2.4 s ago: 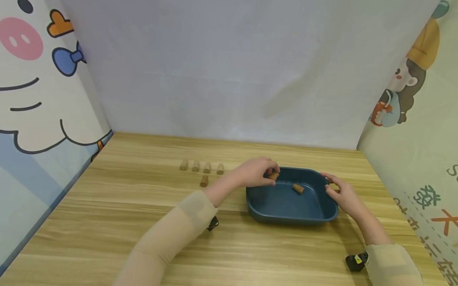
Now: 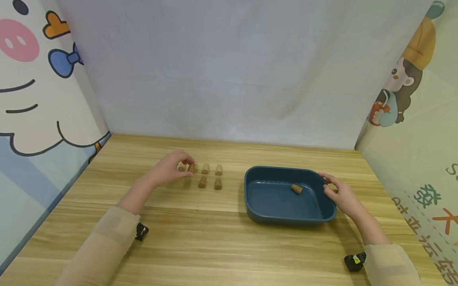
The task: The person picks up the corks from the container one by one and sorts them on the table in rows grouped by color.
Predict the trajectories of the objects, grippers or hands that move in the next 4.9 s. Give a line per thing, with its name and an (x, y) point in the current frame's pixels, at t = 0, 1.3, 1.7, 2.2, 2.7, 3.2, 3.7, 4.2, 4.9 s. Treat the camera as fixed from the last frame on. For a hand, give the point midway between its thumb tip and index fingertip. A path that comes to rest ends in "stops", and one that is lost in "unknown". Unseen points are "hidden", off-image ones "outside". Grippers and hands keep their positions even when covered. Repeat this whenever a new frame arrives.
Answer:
dark brown cork: (192, 168) (192, 179) stops
left hand: (193, 168) (194, 179) (194, 179) (193, 174) (199, 167) (216, 165) (240, 167) (273, 174) (297, 184)

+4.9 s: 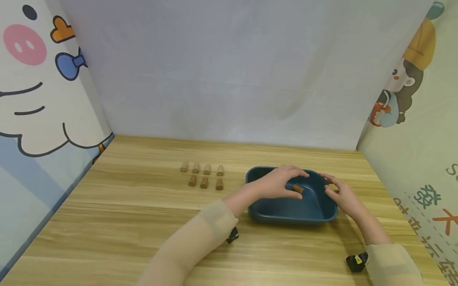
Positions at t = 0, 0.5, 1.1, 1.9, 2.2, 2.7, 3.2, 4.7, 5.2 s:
dark brown cork: (298, 189) (298, 189) (298, 189) (293, 193) (291, 192) (282, 190) (276, 185) (231, 163) (207, 160)
left hand: (298, 184) (298, 192) (296, 195) (289, 198) (287, 196) (279, 194) (274, 188) (231, 165) (207, 160)

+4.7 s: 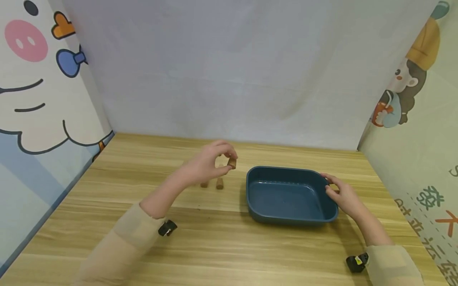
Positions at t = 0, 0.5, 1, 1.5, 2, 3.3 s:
dark brown cork: (232, 162) (207, 159) (190, 164) (183, 168) (180, 173) (182, 177)
left hand: (231, 164) (207, 159) (191, 163) (185, 167) (182, 171) (182, 174)

